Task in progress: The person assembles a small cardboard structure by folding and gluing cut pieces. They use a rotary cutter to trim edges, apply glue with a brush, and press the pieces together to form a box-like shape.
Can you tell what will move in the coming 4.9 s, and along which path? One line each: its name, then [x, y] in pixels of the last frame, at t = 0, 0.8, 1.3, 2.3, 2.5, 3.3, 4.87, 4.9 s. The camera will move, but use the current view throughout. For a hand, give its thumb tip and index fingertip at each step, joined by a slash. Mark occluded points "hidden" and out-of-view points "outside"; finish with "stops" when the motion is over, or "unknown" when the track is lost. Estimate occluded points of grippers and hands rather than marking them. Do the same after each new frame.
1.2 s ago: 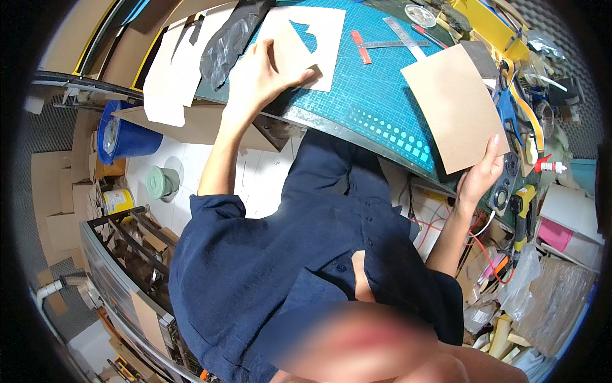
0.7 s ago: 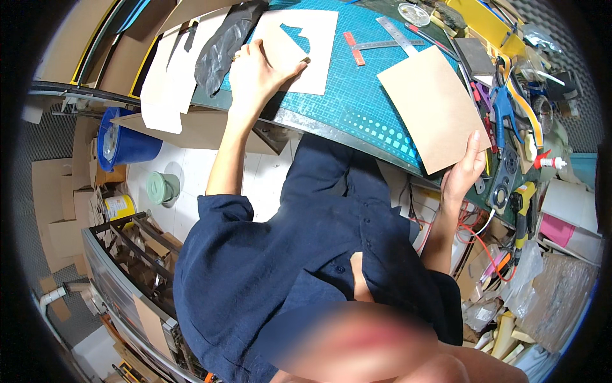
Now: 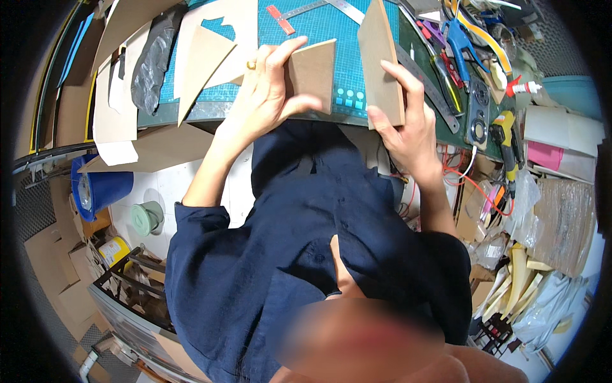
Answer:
large rectangular cardboard panel: [381, 65] [365, 76] [360, 86] [374, 85] [378, 85] [349, 99] [357, 81] [356, 82]
small tapered cardboard piece: [304, 77] [316, 93] [315, 98] [311, 125] [315, 124] [303, 110] stops
left hand: [323, 109]/[304, 43] [329, 101]/[329, 78] [340, 106]/[357, 85] [363, 139]/[375, 134] [361, 144]/[372, 142] [336, 113]/[353, 100] [335, 109]/[345, 100] [334, 110]/[344, 101]
right hand: [368, 108]/[393, 61] [350, 106]/[365, 59] [343, 121]/[382, 45] [338, 151]/[351, 138] [338, 151]/[352, 143] [332, 126]/[338, 125] stops

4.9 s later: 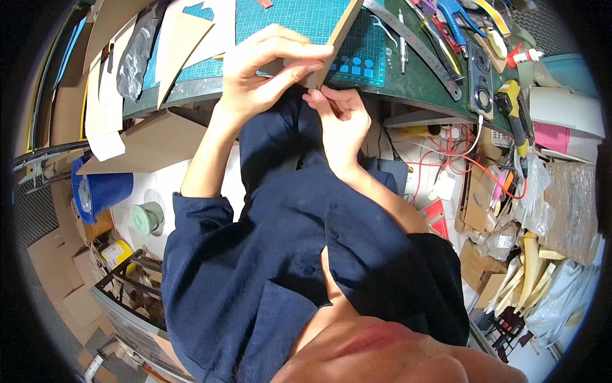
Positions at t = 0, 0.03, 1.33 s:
large rectangular cardboard panel: [337, 40] [336, 41] [328, 61]

